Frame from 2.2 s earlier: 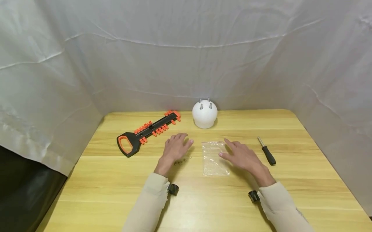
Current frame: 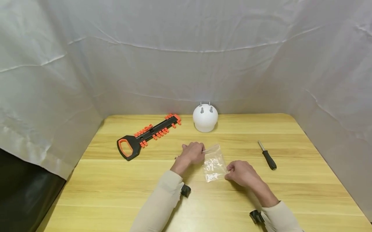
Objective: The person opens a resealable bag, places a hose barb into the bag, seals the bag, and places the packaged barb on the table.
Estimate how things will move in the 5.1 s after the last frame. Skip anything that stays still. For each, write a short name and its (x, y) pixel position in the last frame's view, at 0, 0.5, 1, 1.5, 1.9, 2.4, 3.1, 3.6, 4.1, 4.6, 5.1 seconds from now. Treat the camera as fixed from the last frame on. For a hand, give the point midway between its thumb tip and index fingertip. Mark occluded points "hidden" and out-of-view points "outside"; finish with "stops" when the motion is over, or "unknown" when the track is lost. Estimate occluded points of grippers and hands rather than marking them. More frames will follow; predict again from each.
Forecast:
left hand: (205, 153) (206, 149) (207, 152) (205, 157) (204, 163) (205, 165) (209, 153) (213, 158) stops
right hand: (228, 175) (231, 172) (235, 166) (236, 159) (233, 153) (218, 157) (215, 160) (215, 160) (216, 160) (214, 160) (215, 163)

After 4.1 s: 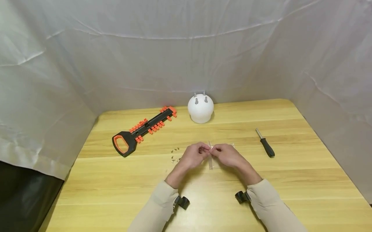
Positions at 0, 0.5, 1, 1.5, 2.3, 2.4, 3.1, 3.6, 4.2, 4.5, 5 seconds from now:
clear resealable plastic bag: (213, 159) (214, 160) (213, 160) (212, 159) (212, 155) stops
left hand: (211, 152) (211, 149) (211, 152) (209, 151) (207, 151) (206, 152) (204, 152) (204, 152) (203, 150) stops

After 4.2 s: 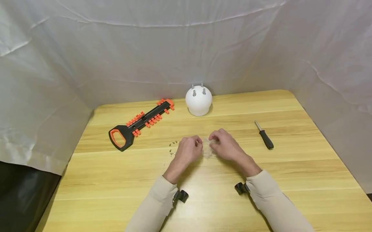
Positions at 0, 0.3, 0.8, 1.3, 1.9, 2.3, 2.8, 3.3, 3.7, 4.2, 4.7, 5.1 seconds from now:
small brass hose barb: (173, 143) (173, 143) (173, 143) (173, 143) (173, 143) hidden hidden hidden hidden hidden (180, 138) (188, 138)
left hand: (201, 144) (201, 144) (201, 143) (201, 145) (200, 144) (195, 137) (177, 136) (176, 142) (176, 143) (177, 139) (181, 136) (189, 136)

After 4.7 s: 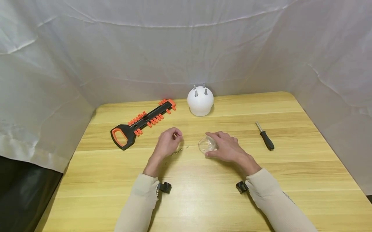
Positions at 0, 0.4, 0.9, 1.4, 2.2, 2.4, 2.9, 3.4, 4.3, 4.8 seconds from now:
small brass hose barb: (182, 138) (190, 137) (203, 142) (209, 146) hidden hidden hidden hidden hidden hidden
left hand: (183, 135) (191, 136) (204, 142) (205, 143) (185, 139) (181, 140) (174, 142) stops

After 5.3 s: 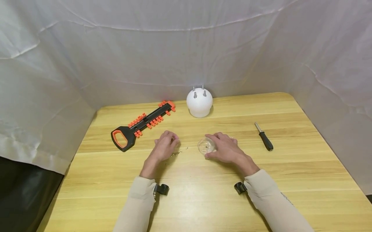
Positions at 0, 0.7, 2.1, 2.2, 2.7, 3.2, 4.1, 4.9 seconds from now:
small brass hose barb: (179, 142) (198, 144) hidden hidden hidden hidden hidden hidden
small brass hose barb: hidden hidden hidden hidden hidden (178, 143) (178, 143) (192, 142)
left hand: (180, 140) (199, 143) (192, 139) (189, 138) (180, 140) (179, 144) (179, 143) (193, 142)

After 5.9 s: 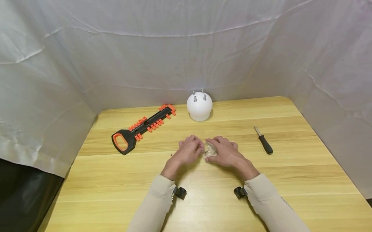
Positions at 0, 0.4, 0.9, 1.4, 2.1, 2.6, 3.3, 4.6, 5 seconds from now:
small brass hose barb: hidden hidden hidden hidden hidden (172, 155) (172, 154) (199, 149) (205, 151)
left hand: (205, 149) (197, 146) (187, 146) (181, 149) (175, 155) (174, 155) (174, 153) (200, 149) (205, 149)

